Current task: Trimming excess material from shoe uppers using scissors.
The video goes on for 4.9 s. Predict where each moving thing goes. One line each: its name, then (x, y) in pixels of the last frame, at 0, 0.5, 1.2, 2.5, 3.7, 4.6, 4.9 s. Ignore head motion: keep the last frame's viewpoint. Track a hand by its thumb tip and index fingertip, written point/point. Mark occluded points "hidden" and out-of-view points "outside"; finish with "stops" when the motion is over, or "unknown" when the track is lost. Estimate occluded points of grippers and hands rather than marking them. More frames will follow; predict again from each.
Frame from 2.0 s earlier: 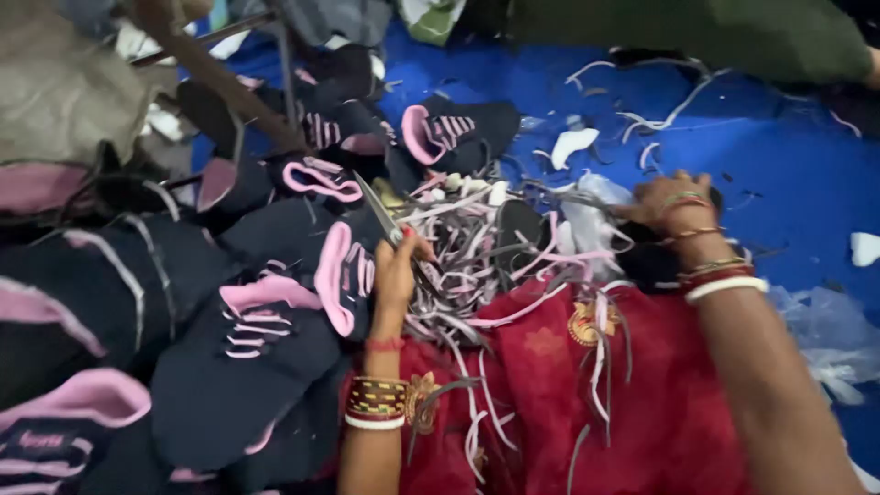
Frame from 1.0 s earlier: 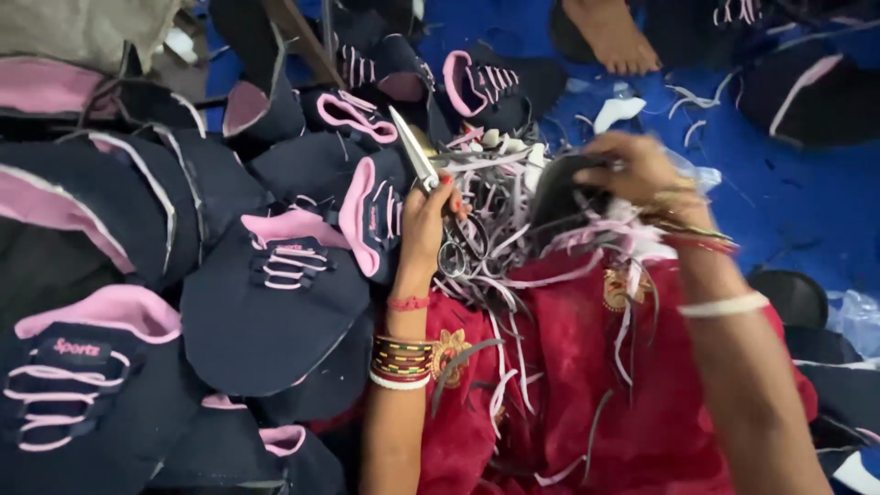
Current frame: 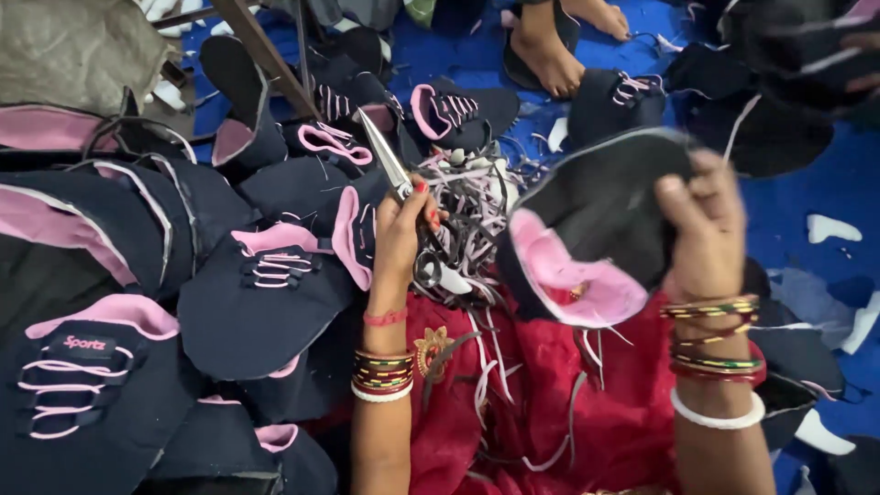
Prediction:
large metal scissors: (408, 195) (406, 204) (412, 203) (415, 201) (688, 233) (691, 246) (688, 206)
navy shoe upper with pink lining: (598, 227) (536, 186) (698, 169) (526, 282) (548, 284) (562, 249) (597, 261)
left hand: (421, 185)/(428, 186) (419, 193)/(422, 192) (425, 194)/(427, 193) (432, 195)/(435, 192) (526, 264)/(535, 225) (475, 256)/(485, 196) (541, 283)/(528, 247)
right hand: (666, 185)/(684, 169) (566, 234)/(599, 214) (667, 188)/(688, 152) (524, 332)/(516, 299) (644, 293)/(659, 251) (640, 253)/(679, 233) (658, 234)/(687, 210)

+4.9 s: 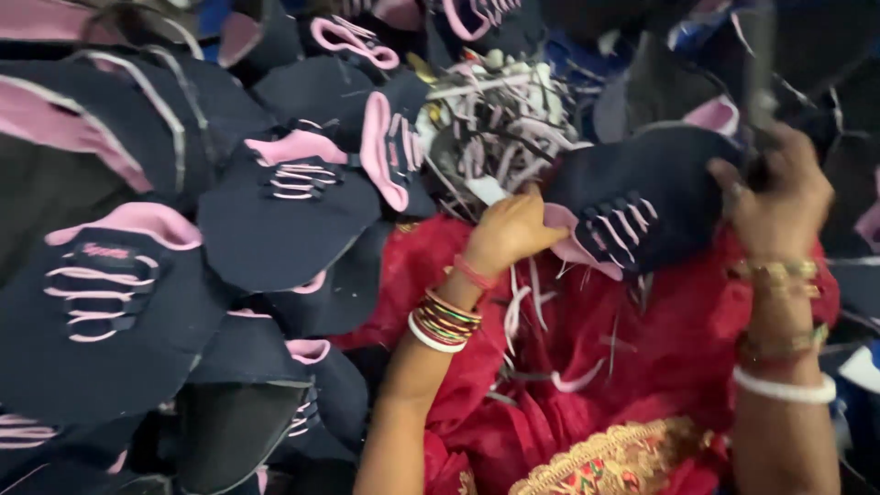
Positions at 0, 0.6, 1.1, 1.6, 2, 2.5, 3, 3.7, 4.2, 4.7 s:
large metal scissors: (759, 138) (720, 264) (691, 295) (692, 289) (690, 288) (678, 280) (672, 281) (668, 282) (710, 280) (716, 274)
navy shoe upper with pink lining: (639, 199) (619, 196) (609, 195) (608, 193) (610, 197) (609, 194) (607, 195) (606, 197) (607, 202) (715, 221)
left hand: (575, 222)/(562, 182) (583, 257)/(599, 237) (578, 235)/(578, 230) (585, 250)/(582, 230) (579, 237)/(577, 235) (572, 243)/(573, 241) (565, 250)/(565, 248) (575, 243)/(577, 238) (546, 181)/(548, 140) (641, 247)/(641, 245)
right hand: (717, 170)/(756, 142) (725, 286)/(746, 265) (737, 361)/(725, 296) (737, 357)/(726, 289) (755, 354)/(729, 286) (767, 337)/(718, 275) (749, 337)/(701, 274) (743, 326)/(698, 270) (747, 338)/(744, 285) (766, 315)/(794, 297)

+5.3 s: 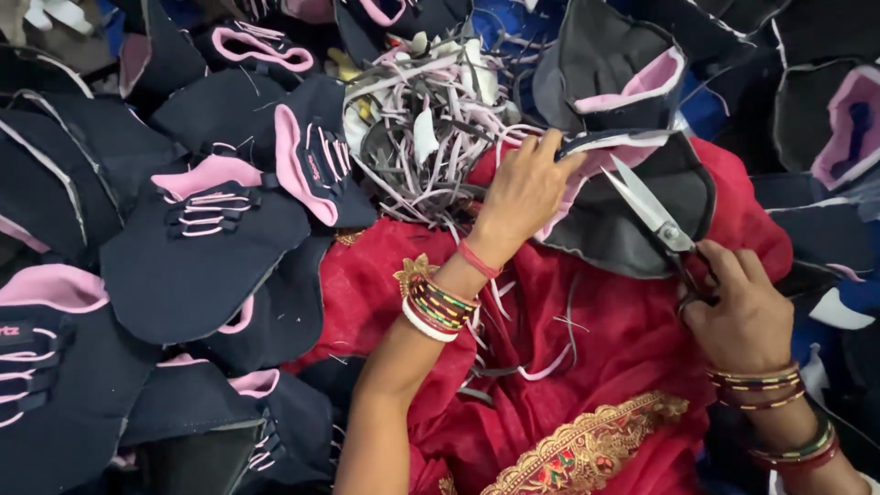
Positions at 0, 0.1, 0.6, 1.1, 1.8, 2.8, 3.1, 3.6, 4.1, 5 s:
navy shoe upper with pink lining: (633, 199) (630, 199) (637, 195) (654, 209) (657, 203) (660, 203) (655, 228) (663, 217) (653, 222) (652, 226)
left hand: (561, 175)/(583, 150) (565, 168)/(596, 147) (584, 165)/(584, 164) (593, 179)/(595, 172) (583, 165)/(583, 162) (590, 165)/(586, 166) (598, 181)/(595, 177) (590, 216)/(599, 197) (573, 199)/(574, 189) (575, 210)/(567, 196)
right hand: (689, 293)/(703, 245) (691, 292)/(704, 239) (723, 304)/(730, 238) (737, 293)/(716, 243) (723, 289)/(719, 248) (735, 272)/(728, 246) (736, 276)/(716, 249) (718, 301)/(718, 248) (726, 295)/(715, 240) (714, 307)/(705, 251)

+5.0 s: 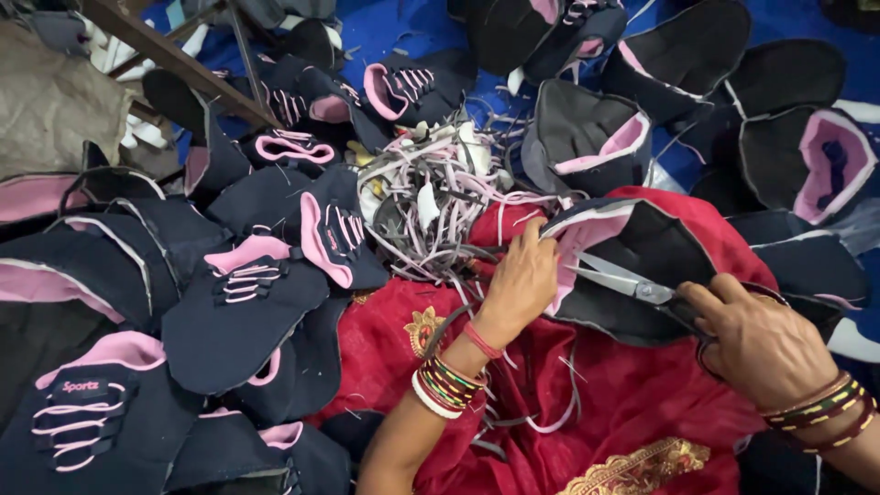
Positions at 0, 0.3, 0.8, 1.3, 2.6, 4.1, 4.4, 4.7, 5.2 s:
large metal scissors: (650, 292) (654, 291) (639, 287) (654, 287) (526, 169) (505, 213) (503, 213) (491, 201) (519, 225)
navy shoe upper with pink lining: (630, 268) (630, 266) (627, 271) (631, 267) (505, 280) (478, 295) (486, 306) (470, 288) (440, 279)
navy shoe upper with pink lining: (337, 234) (337, 234) (337, 234) (337, 234) (337, 234) (337, 234) (337, 234) (337, 234) (278, 213)
left hand: (558, 260)/(549, 248) (549, 258)/(547, 250) (549, 256)/(551, 248) (549, 251)/(556, 238) (403, 240)/(424, 221) (435, 251)/(441, 220) (463, 267)/(468, 240) (433, 247)/(431, 221) (339, 234)/(360, 213)
right hand: (703, 340)/(682, 287) (715, 336)/(688, 289) (699, 329)/(676, 290) (711, 327)/(690, 292) (515, 224)/(513, 207) (493, 243)/(498, 211) (490, 257)/(493, 222) (483, 249)/(497, 210) (540, 237)/(542, 199)

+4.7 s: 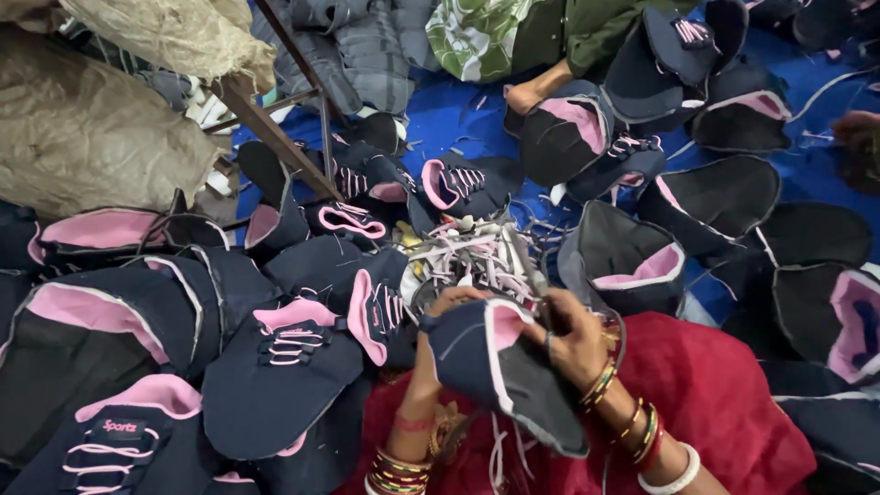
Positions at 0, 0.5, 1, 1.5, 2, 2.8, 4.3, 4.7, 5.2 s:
large metal scissors: (536, 286) (566, 317) (544, 326) (545, 332) (544, 322) (525, 333) (503, 344) (505, 339) (516, 331)
navy shoe upper with pink lining: (506, 368) (481, 356) (479, 386) (479, 377) (500, 388) (492, 384) (408, 359) (448, 384) (461, 381)
navy shoe upper with pink lining: (380, 312) (362, 279) (350, 282) stops
left hand: (478, 323)/(479, 298) (393, 296)/(414, 278) (418, 309)/(418, 292) (417, 303)/(418, 284) (455, 338)/(445, 300) (449, 346)/(430, 315) (420, 363)/(409, 334) (428, 401)/(422, 372) (426, 407)/(429, 375)
right hand: (522, 331)/(541, 296) (585, 333)/(593, 297) (554, 340)/(560, 309) (559, 351)/(562, 317) (575, 335)/(560, 312) (524, 355)/(539, 320) (504, 381)/(510, 342) (506, 369)/(520, 327) (533, 342)/(533, 322)

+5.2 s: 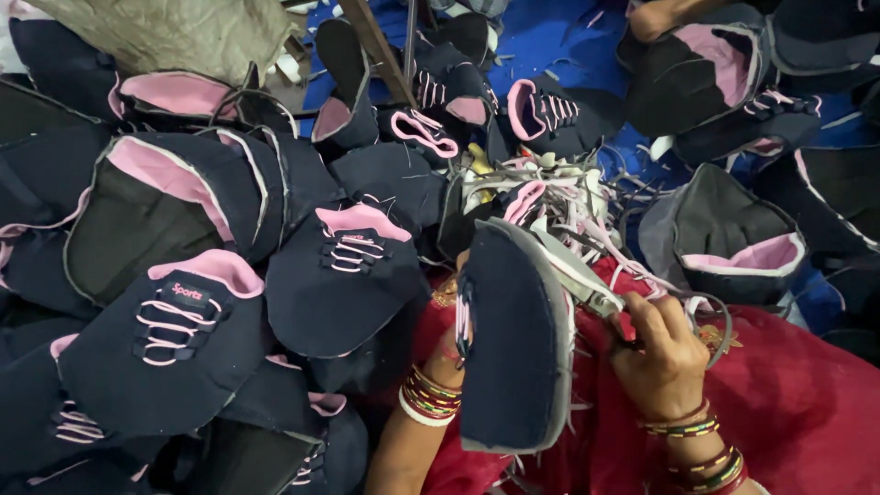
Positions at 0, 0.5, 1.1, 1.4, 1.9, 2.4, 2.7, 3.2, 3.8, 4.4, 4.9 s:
large metal scissors: (604, 302) (602, 316) (631, 297) (720, 251) (735, 302) (738, 287) (739, 280) (714, 343) (724, 369) (733, 373) (731, 379)
navy shoe upper with pink lining: (516, 334) (482, 292) (477, 270) (636, 352) (609, 358) (597, 355) (594, 316) (578, 307) (584, 316) stops
left hand: (476, 349)/(484, 319) (478, 352)/(494, 324) (539, 323)/(564, 298) (563, 315)/(596, 296) (552, 368)/(612, 300) (533, 376)/(591, 320) (554, 276)/(573, 271) (531, 256)/(539, 237) (536, 267)/(546, 249) (542, 272)/(558, 260) (540, 268)/(556, 260)
right hand: (619, 319)/(628, 299) (582, 353)/(592, 340) (607, 336)/(636, 322) (691, 288)/(690, 278) (680, 313)/(707, 297) (674, 309)/(706, 299) (669, 314)/(698, 298) (685, 375)/(737, 333) (751, 409)/(768, 371) (776, 411)/(772, 376) (767, 423)/(766, 379)

